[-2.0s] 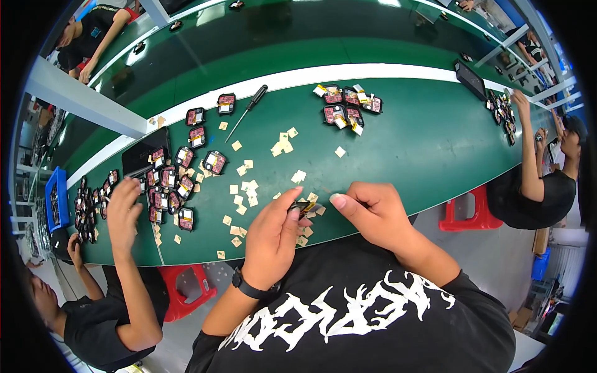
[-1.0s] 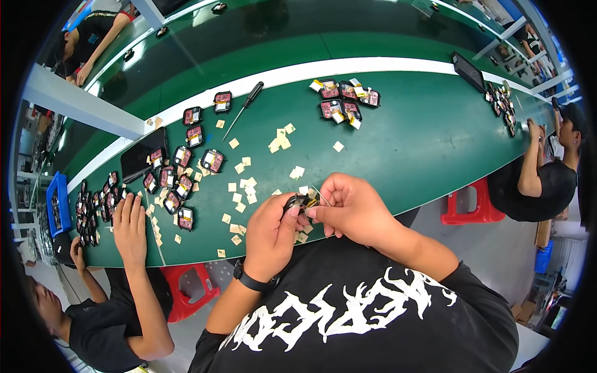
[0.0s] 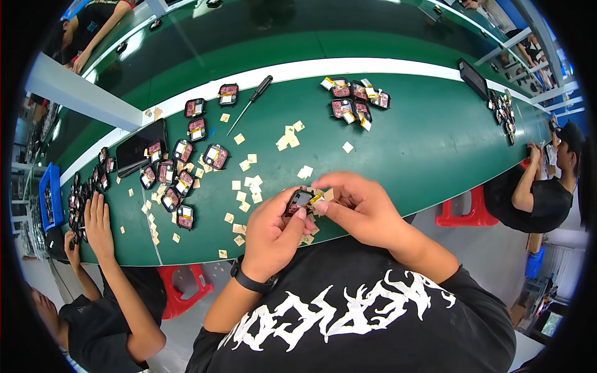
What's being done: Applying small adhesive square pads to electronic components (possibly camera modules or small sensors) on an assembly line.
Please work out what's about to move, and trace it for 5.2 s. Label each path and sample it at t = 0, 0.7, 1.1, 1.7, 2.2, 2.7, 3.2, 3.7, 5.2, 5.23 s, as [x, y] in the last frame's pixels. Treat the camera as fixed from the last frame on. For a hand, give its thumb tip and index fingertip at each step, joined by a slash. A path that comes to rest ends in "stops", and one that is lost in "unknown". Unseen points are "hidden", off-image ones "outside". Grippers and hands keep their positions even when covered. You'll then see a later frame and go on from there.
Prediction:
black electronic module with battery: [299, 201] [300, 206] [299, 201] [297, 200] [301, 202] [278, 200] [169, 185] [168, 202] stops
black electronic module with battery: [362, 112] [362, 112] [362, 112] [362, 112] [362, 112] [363, 116] [357, 170] [342, 178] [310, 200] [310, 200]
metal tweezers: [338, 201] [340, 209] [332, 197] [325, 182] [384, 150] [376, 132] [369, 170] [372, 182] [334, 211] [334, 211]
left hand: [303, 211]/[306, 189] [301, 214]/[309, 201] [301, 210]/[310, 197] [300, 210]/[310, 196] [303, 212]/[303, 183] [271, 208]/[266, 178] [161, 184]/[153, 173] [302, 204]/[295, 177] [306, 207]/[307, 192] [306, 206]/[306, 191]
right hand: [321, 208]/[316, 196] [322, 214]/[318, 205] [312, 203]/[313, 202] [303, 202]/[310, 190] [365, 154]/[367, 149] [367, 133]/[370, 122] [351, 182]/[363, 147] [351, 191]/[352, 164] [324, 217]/[333, 225] [324, 217]/[333, 224]

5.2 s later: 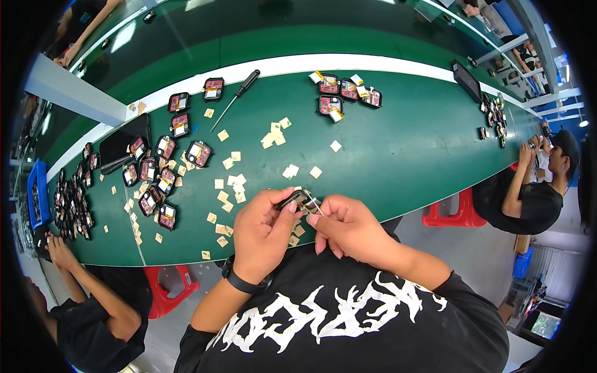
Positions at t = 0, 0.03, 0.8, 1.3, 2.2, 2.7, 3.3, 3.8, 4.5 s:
black electronic module with battery: [296, 200] [295, 200] [288, 199] [291, 201] [291, 201] [293, 202] [295, 200] [281, 201] [220, 194]
black electronic module with battery: [330, 106] [330, 106] [330, 106] [330, 106] [330, 106] [330, 106] [330, 106] [330, 106] [332, 162]
metal tweezers: [320, 212] [320, 212] [327, 216] [328, 201] [319, 185] [318, 188] [324, 186] [346, 106] [346, 164]
left hand: [291, 207]/[292, 192] [291, 207]/[291, 191] [285, 202]/[284, 191] [291, 206]/[288, 195] [290, 211]/[293, 199] [289, 208]/[294, 191] [296, 213]/[297, 189] [271, 213]/[276, 181] [212, 206]/[206, 185]
right hand: [310, 218]/[319, 226] [310, 218]/[319, 226] [312, 223]/[320, 217] [308, 205]/[312, 203] [298, 199]/[310, 195] [299, 198]/[305, 200] [303, 199]/[310, 201] [327, 119]/[347, 98] [331, 175]/[337, 155]

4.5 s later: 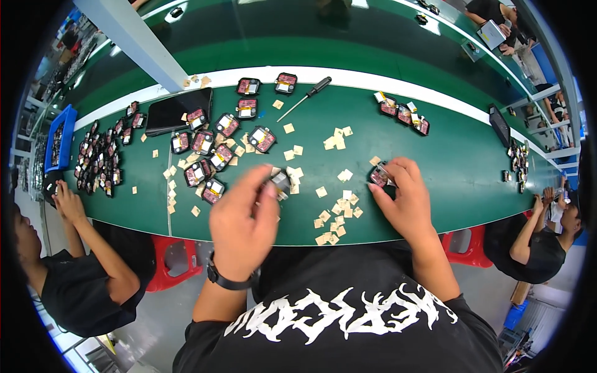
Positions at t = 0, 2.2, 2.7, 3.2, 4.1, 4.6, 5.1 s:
black electronic module with battery: [278, 182] [239, 138] stops
black electronic module with battery: [380, 175] [334, 202] [337, 201] [334, 197] [338, 198] [334, 201] [347, 223]
metal tweezers: [390, 179] [370, 222] [367, 218] [367, 218] [368, 206] [362, 197] [382, 215]
left hand: [267, 191]/[267, 170] [328, 209]/[335, 185] [333, 209]/[337, 189] [331, 206]/[336, 184] [333, 205]/[341, 185] [331, 211]/[338, 187] [333, 236]/[350, 202]
right hand: [374, 187]/[384, 170] [353, 214]/[358, 214] [346, 210]/[355, 210] [343, 225]/[352, 203] [347, 203]/[344, 202] [340, 201]/[346, 203] [376, 211]/[367, 218]

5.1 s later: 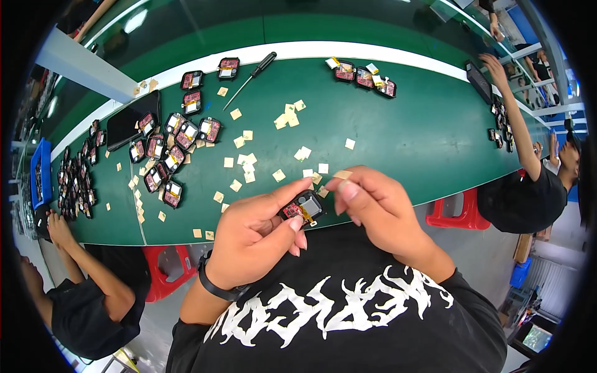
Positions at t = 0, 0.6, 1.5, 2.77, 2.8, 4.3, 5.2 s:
black electronic module with battery: [303, 208] [307, 225] [307, 235] [163, 186] [163, 185] [154, 178] [154, 178]
black electronic module with battery: [344, 72] [344, 72] [344, 72] [344, 72] [344, 72] [336, 91] [351, 84]
black electronic module with battery: [366, 78] [366, 78] [366, 78] [346, 76] [344, 77] [327, 136] [327, 136]
black electronic module with battery: [385, 88] [385, 88] [385, 88] [363, 82] [361, 82] hidden hidden
metal tweezers: [347, 193] [351, 249] [324, 242] hidden hidden hidden hidden
left hand: [294, 223]/[309, 183] [291, 242]/[309, 193] [289, 252]/[312, 208] [167, 187]/[165, 172] [162, 185]/[159, 171] [272, 276]/[271, 280] [292, 272]/[293, 275]
right hand: [337, 189]/[331, 199] [349, 244]/[353, 232] [344, 264]/[350, 253] [341, 88]/[347, 67] [340, 92]/[344, 70] [342, 98]/[335, 80] [362, 92]/[352, 71]

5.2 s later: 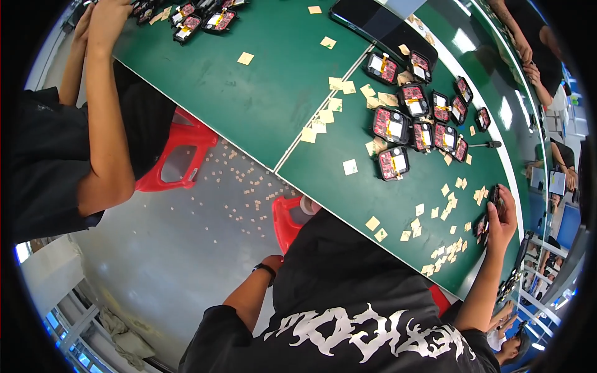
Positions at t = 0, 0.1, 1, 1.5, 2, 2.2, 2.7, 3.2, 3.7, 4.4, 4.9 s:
black electronic module with battery: [495, 198] [493, 196] [505, 208] [452, 272] [458, 255] [453, 252] [446, 242] stops
metal tweezers: hidden hidden hidden [467, 288] [449, 291] [445, 296] [445, 283] [470, 269] [459, 265] [458, 272] [455, 262]
left hand: [287, 262]/[283, 263] [288, 258]/[284, 259] [310, 256]/[300, 253] [452, 271]/[463, 253] [454, 263]/[466, 243] [449, 258]/[460, 242] [445, 248]/[452, 234] [447, 250]/[453, 235] [445, 252]/[449, 240] [442, 255]/[450, 245] [442, 254]/[453, 245]
right hand: [491, 205]/[500, 190] [490, 204]/[499, 188] [496, 220]/[515, 208] [450, 293]/[473, 278] [454, 279]/[450, 276] [456, 277]/[450, 274] [451, 263]/[448, 266] [462, 267]/[472, 251] [450, 263]/[454, 260] [451, 264]/[454, 259] [448, 253]/[446, 258]

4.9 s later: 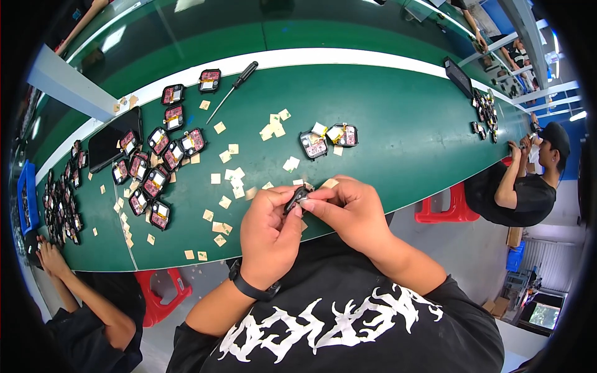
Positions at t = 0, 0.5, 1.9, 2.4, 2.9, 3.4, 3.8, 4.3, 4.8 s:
black electronic module with battery: [298, 200] [299, 207] [284, 260] [283, 263] [290, 255] [297, 249] [290, 244] [282, 245] [270, 245]
metal tweezers: [332, 199] [331, 193] [318, 246] [321, 247] [318, 296] [315, 291] [305, 282] hidden hidden
left hand: [299, 211]/[295, 195] [298, 217]/[297, 201] [282, 268]/[289, 243] [269, 274]/[285, 245] [280, 271]/[289, 239] [281, 268]/[297, 238] [277, 261]/[290, 233] [269, 252]/[276, 230] [257, 251]/[266, 248]
right hand: [307, 202]/[317, 205] [306, 207]/[313, 203] [297, 267]/[297, 263] [297, 265]/[293, 262] [313, 275]/[301, 263] [312, 271]/[302, 261] [307, 265]/[302, 258] [292, 259]/[284, 229] [279, 263]/[273, 228]

